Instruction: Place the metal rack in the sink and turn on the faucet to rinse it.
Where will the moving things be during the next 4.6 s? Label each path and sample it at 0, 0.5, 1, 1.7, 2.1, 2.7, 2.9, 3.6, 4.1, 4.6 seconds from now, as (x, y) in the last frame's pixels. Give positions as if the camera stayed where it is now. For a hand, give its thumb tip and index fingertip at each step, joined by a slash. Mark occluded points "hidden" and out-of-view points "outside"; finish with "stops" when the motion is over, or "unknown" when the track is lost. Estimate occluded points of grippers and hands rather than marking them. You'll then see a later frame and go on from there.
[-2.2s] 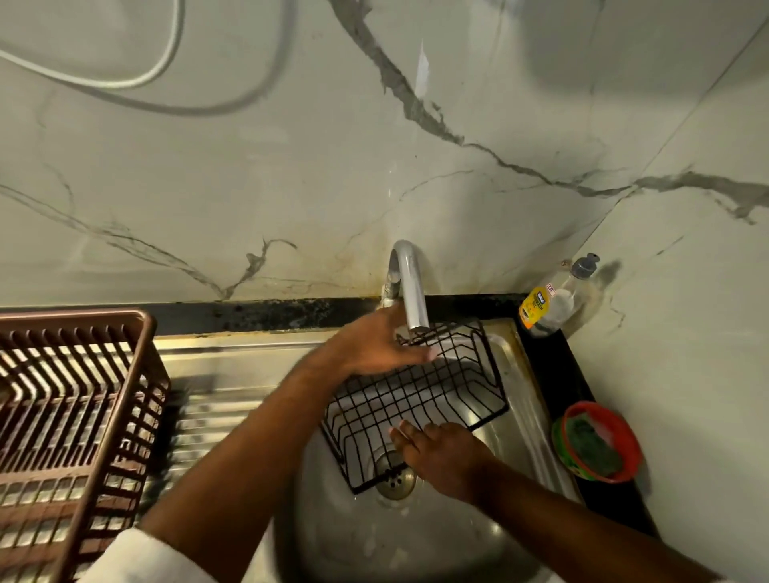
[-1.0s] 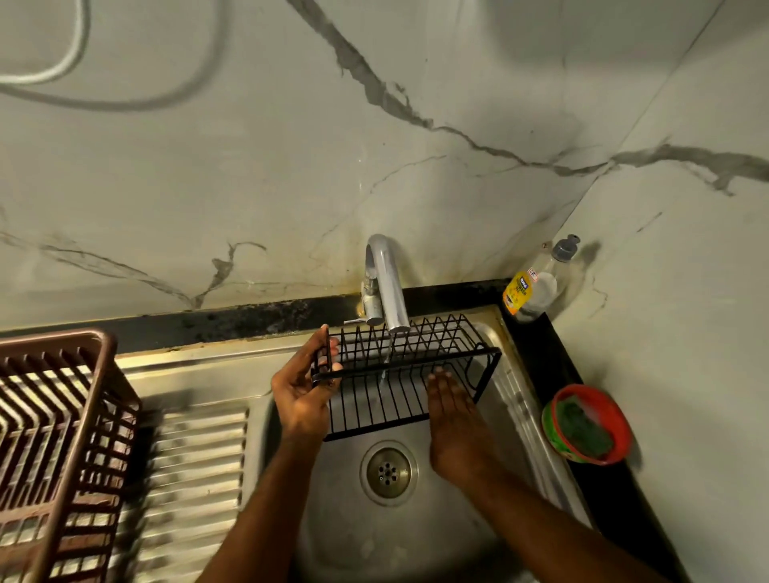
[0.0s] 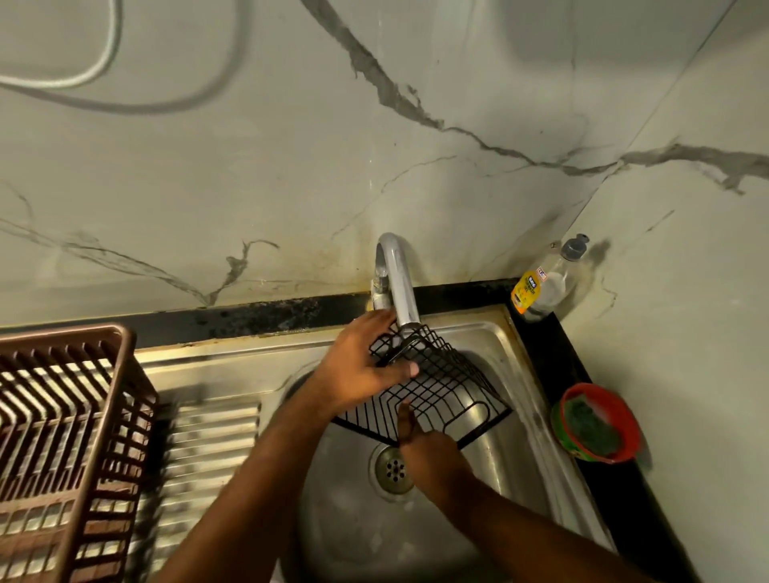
black wire rack: (423, 387) (406, 379) (405, 373) (392, 403) (403, 431) (404, 437) (398, 436) (394, 421) (406, 446) (391, 459)
left hand: (421, 365)/(401, 308) (370, 374)/(341, 331) (352, 359)/(346, 319) (348, 361)/(353, 341) (349, 348)/(369, 359) (351, 347)/(366, 363) (345, 350)/(359, 365) (338, 350)/(351, 359) (354, 357)/(369, 374) (334, 385)/(352, 400)
right hand: (387, 446)/(407, 433) (352, 432)/(354, 420) (407, 442)/(427, 386) (387, 429)/(371, 407) (377, 400)/(361, 397) (387, 417)/(365, 421) (386, 451)/(374, 474) (401, 435)/(381, 441) (386, 390)/(372, 380) (408, 459)/(400, 438)

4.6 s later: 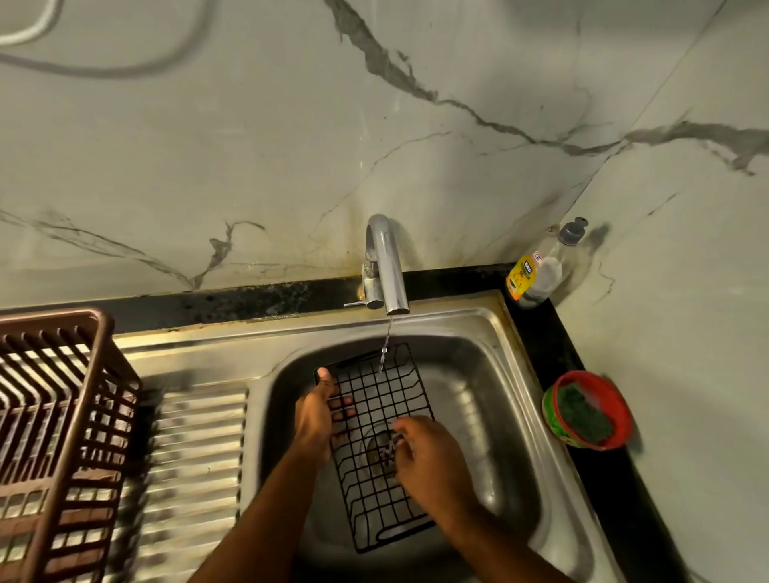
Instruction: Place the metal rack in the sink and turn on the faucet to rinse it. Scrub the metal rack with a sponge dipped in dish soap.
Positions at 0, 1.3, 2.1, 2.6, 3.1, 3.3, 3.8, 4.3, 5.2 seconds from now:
chrome faucet lever: (356, 304) (356, 304) (361, 299) (368, 297) (374, 294) stops
left hand: (323, 371)/(342, 386) (337, 372)/(334, 386) (359, 293)/(360, 298) (371, 288)/(372, 295) (345, 319)/(328, 318) (337, 550)/(289, 533) outside (587, 415)/(591, 394) (514, 371)/(517, 377)
right hand: (397, 446)/(389, 425) (426, 443)/(433, 424) (406, 339)/(405, 330) (409, 347)/(407, 340) (439, 400)/(442, 405) (485, 438)/(489, 446) (627, 483)/(643, 511) (612, 412)/(606, 412) (568, 410)/(564, 400)

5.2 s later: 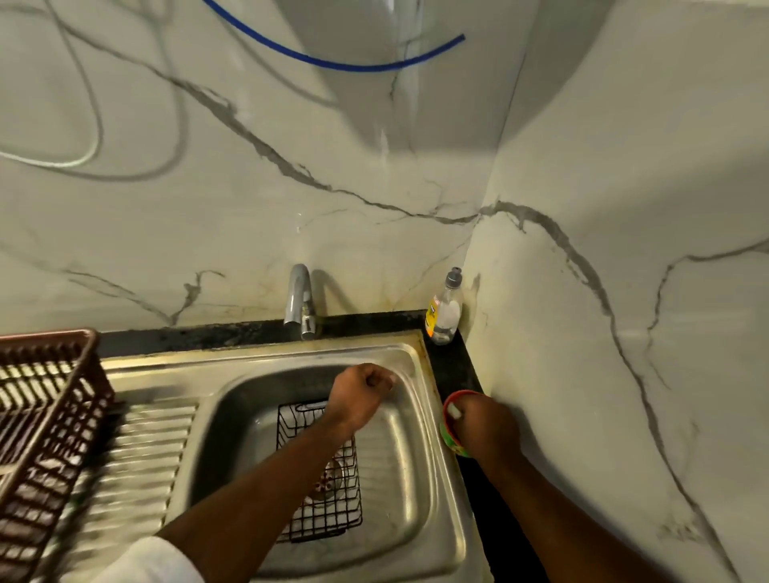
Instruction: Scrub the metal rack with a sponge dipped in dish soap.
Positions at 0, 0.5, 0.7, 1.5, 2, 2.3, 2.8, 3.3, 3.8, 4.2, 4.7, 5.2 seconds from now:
black wire rack: (322, 475) (322, 475) (322, 475) (322, 475) (323, 466) (319, 467) (323, 431) (328, 430) (311, 417) (329, 418) (322, 407) (315, 408)
green sponge: (454, 405) (447, 393) (411, 405) (323, 426) (329, 431) (316, 407) (288, 421) (317, 432) (308, 462) (295, 368) (296, 481) hidden
left hand: (391, 378)/(393, 383) (310, 399)/(310, 401) (286, 418)/(283, 426) (291, 448)/(274, 440) (282, 459)/(283, 463) (281, 451)/(289, 442) (268, 401)/(294, 410) (272, 391)/(295, 414) (260, 381)/(277, 401) (274, 388)/(298, 387) (272, 385)/(284, 379) (273, 387)/(280, 379)
right hand: (445, 417)/(446, 410) (461, 388)/(455, 380) (425, 402)/(411, 397) (322, 429)/(328, 417) (329, 437)/(333, 421) (321, 412)/(318, 393) (295, 434)/(287, 420) (331, 424)/(314, 418) (324, 459)/(326, 462) (300, 382)/(289, 363) (310, 478)/(291, 472) (338, 456)/(338, 453)

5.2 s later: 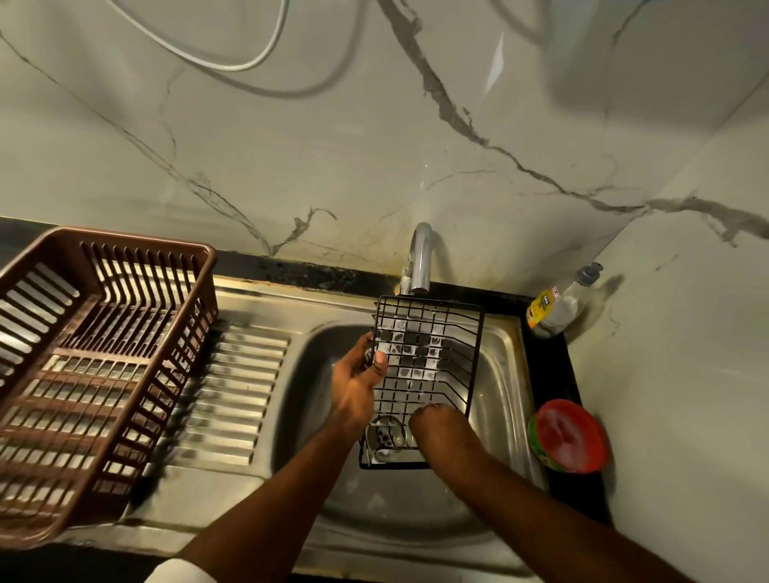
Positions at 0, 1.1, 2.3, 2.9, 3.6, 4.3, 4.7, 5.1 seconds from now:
black wire rack: (422, 381) (420, 409) (404, 421) (399, 412) (396, 397) (407, 394) (406, 391) (412, 402)
green sponge: hidden (384, 411) (391, 358) (422, 408) (421, 373) (383, 456) (381, 449) (393, 431)
left hand: (389, 351)/(389, 341) (387, 367)/(385, 368) (384, 354)/(390, 369) (397, 339)/(388, 359) (385, 340)/(383, 357) (388, 351)/(378, 348) (382, 352)/(375, 355) (420, 372)/(389, 359)
right hand: (430, 431)/(426, 427) (385, 389)/(381, 383) (390, 360)/(393, 359) (429, 398)/(424, 396) (418, 410)/(417, 405) (394, 420)/(394, 414) (391, 450)/(375, 437) (394, 401)/(382, 408)

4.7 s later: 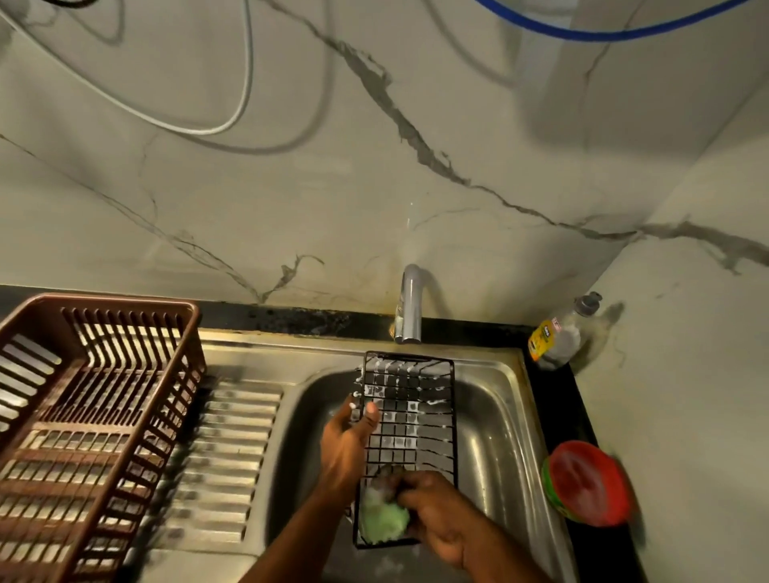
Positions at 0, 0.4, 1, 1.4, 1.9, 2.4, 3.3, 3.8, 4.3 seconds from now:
black wire rack: (406, 447) (412, 461) (394, 472) (397, 451) (397, 466) (400, 467) (401, 428) (389, 422) (378, 426)
green sponge: (383, 517) (394, 498) (425, 487) (460, 446) (421, 376) (433, 377) (380, 575) (459, 480) (420, 487)
left hand: (377, 406)/(372, 406) (419, 425)/(386, 411) (351, 437)/(388, 469) (350, 416)/(379, 436) (363, 417)/(376, 440) (392, 422)/(386, 461) (378, 388)/(386, 421) (328, 407)/(336, 417) (323, 418)/(339, 428)
right hand: (394, 516)/(375, 503) (393, 463)/(380, 470) (434, 496)/(423, 474) (469, 448)/(463, 430) (436, 385)/(428, 374) (453, 386)/(441, 366) outside/(383, 582) (454, 499)/(462, 474) (433, 519)/(422, 478)

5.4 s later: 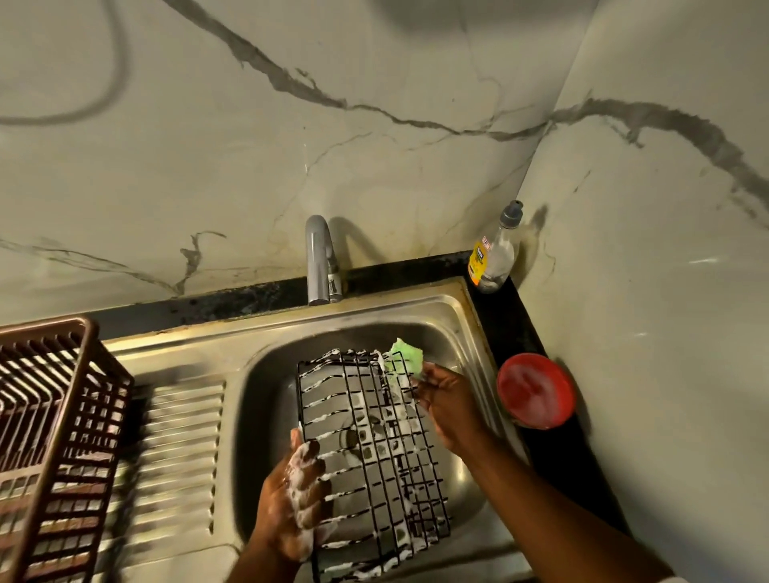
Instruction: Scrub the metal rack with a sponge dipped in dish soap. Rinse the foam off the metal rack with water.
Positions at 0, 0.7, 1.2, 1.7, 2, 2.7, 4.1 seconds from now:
black wire rack: (369, 460) (332, 432) (333, 438) (320, 424) (306, 425) (329, 415) (328, 402)
green sponge: (406, 359) (420, 390) (367, 340) (382, 342) (328, 409) (354, 350) (513, 390)
left hand: (307, 420)/(357, 413) (281, 398)/(296, 433) (313, 402)/(329, 435) (281, 391)/(324, 405) (255, 391)/(282, 403) (257, 392)/(279, 420) (272, 358)/(296, 378)
right hand: (414, 390)/(413, 364) (431, 399)/(421, 393) (376, 334)/(366, 326) (393, 357)/(390, 338) (347, 420)/(334, 401) (374, 358)/(361, 345) (382, 334)/(379, 328)

